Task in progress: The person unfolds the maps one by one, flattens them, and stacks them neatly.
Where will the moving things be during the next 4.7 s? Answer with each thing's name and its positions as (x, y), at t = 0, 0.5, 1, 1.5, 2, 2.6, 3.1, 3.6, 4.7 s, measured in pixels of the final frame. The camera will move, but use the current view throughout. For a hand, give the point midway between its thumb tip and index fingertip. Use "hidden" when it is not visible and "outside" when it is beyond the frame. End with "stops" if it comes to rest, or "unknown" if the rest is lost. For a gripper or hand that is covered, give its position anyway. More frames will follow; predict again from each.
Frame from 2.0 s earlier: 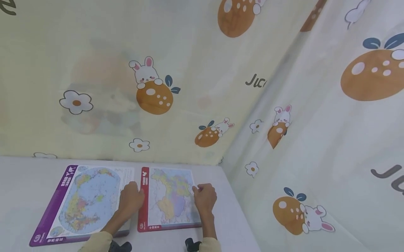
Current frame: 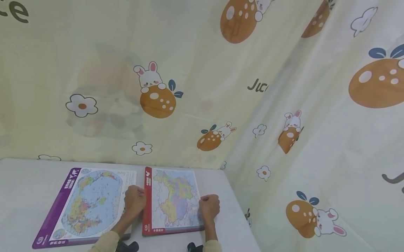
red-edged folding China map: (173, 200) (171, 198) (170, 196) (170, 194) (168, 193) (168, 191) (168, 192) (169, 190) (166, 192)
left hand: (152, 191) (149, 191) (145, 189) (141, 187) (134, 184) (126, 184) (118, 184) (110, 184) (91, 185)
right hand: (208, 198) (208, 195) (210, 193) (213, 191) (217, 190) (220, 190) (223, 191) (225, 191) (231, 194)

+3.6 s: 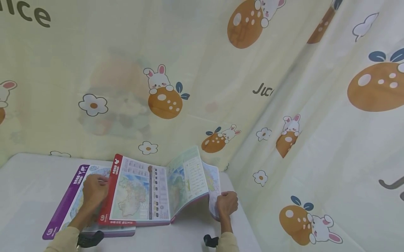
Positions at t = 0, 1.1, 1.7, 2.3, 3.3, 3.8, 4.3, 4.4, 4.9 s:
red-edged folding China map: (174, 189) (170, 191) (171, 193) (170, 196) (167, 197) stops
left hand: (117, 181) (98, 181) (94, 182) (93, 184) (92, 184) (93, 184) (93, 185) (93, 185) (87, 174)
right hand: (228, 193) (234, 196) (238, 199) (240, 199) (244, 199) (243, 200) (244, 200) (244, 200) (233, 187)

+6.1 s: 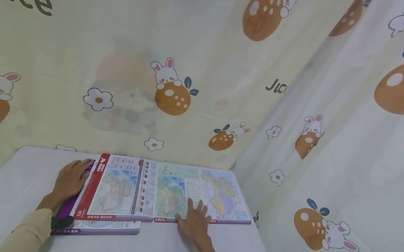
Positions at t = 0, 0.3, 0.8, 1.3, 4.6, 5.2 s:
red-edged folding China map: (172, 191) (171, 191) (172, 190) (172, 190) (191, 182) (191, 182)
purple-edged folding world map: (88, 223) (94, 227) (94, 230) (95, 229) (107, 246) (127, 213)
left hand: (101, 167) (99, 170) (98, 174) (92, 173) (66, 242) (98, 208)
right hand: (190, 204) (190, 203) (190, 203) (192, 198) (177, 232) (179, 212)

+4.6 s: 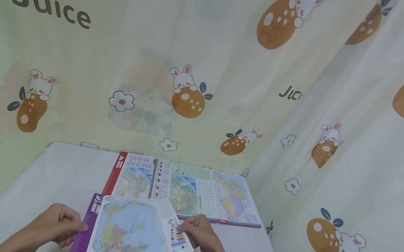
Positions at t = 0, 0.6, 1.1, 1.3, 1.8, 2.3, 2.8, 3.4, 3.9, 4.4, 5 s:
purple-edged folding world map: (129, 230) (145, 204) (150, 193) (153, 190) (155, 185) (157, 183) (158, 184) (159, 184) (161, 183) (168, 182) (176, 183)
left hand: (91, 227) (118, 199) (127, 189) (130, 186) (134, 181) (137, 179) stops
right hand: (188, 227) (191, 210) (192, 200) (194, 196) (193, 192) (194, 189) (194, 190) (195, 191) (198, 190) (207, 189) (222, 192)

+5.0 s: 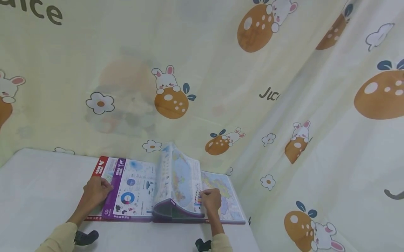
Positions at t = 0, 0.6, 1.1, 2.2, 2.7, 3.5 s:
purple-edged folding world map: (161, 185) (168, 186) (172, 186) (168, 186) (167, 188) (167, 191)
left hand: (120, 184) (120, 184) (120, 184) (101, 183) stops
right hand: (208, 192) (216, 194) (221, 194) (236, 198) (241, 200) (246, 200)

